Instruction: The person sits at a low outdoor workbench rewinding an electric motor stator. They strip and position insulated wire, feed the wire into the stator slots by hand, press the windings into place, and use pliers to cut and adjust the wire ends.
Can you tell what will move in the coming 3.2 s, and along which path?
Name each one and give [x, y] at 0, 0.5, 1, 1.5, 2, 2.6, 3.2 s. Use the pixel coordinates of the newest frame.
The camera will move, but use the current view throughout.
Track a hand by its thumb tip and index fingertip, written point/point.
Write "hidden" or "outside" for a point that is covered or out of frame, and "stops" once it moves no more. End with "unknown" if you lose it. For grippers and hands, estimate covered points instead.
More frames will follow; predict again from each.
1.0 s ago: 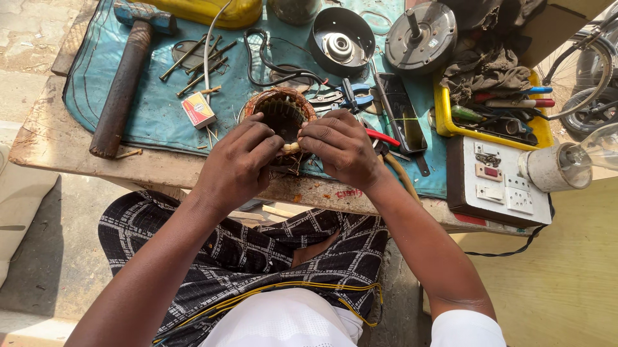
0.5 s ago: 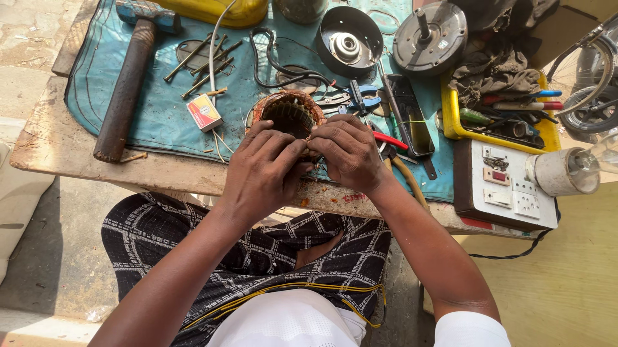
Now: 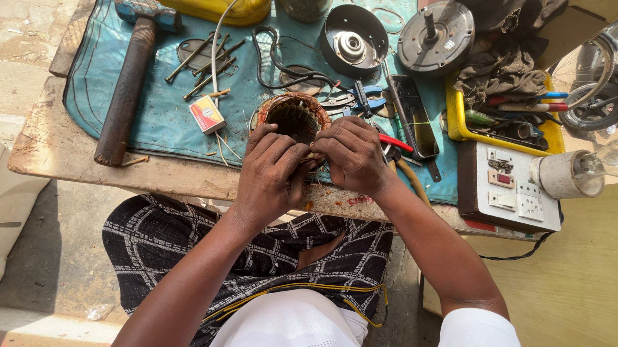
red lead wire with cream insulating sleeve: [313, 155] [309, 153] [293, 154] [268, 189] [247, 184] [261, 203] [247, 201]
left hand: [303, 167]/[307, 149] [300, 170]/[310, 140] [279, 169]/[280, 139] [279, 175]/[274, 168] [265, 169]/[252, 168] [278, 194]/[263, 192] [258, 203]/[246, 195]
right hand: [325, 148]/[317, 146] [320, 151]/[317, 143] [311, 167]/[314, 157] [292, 208]/[300, 197] [312, 188]/[317, 183] [320, 202]/[325, 197] [319, 222]/[324, 218]

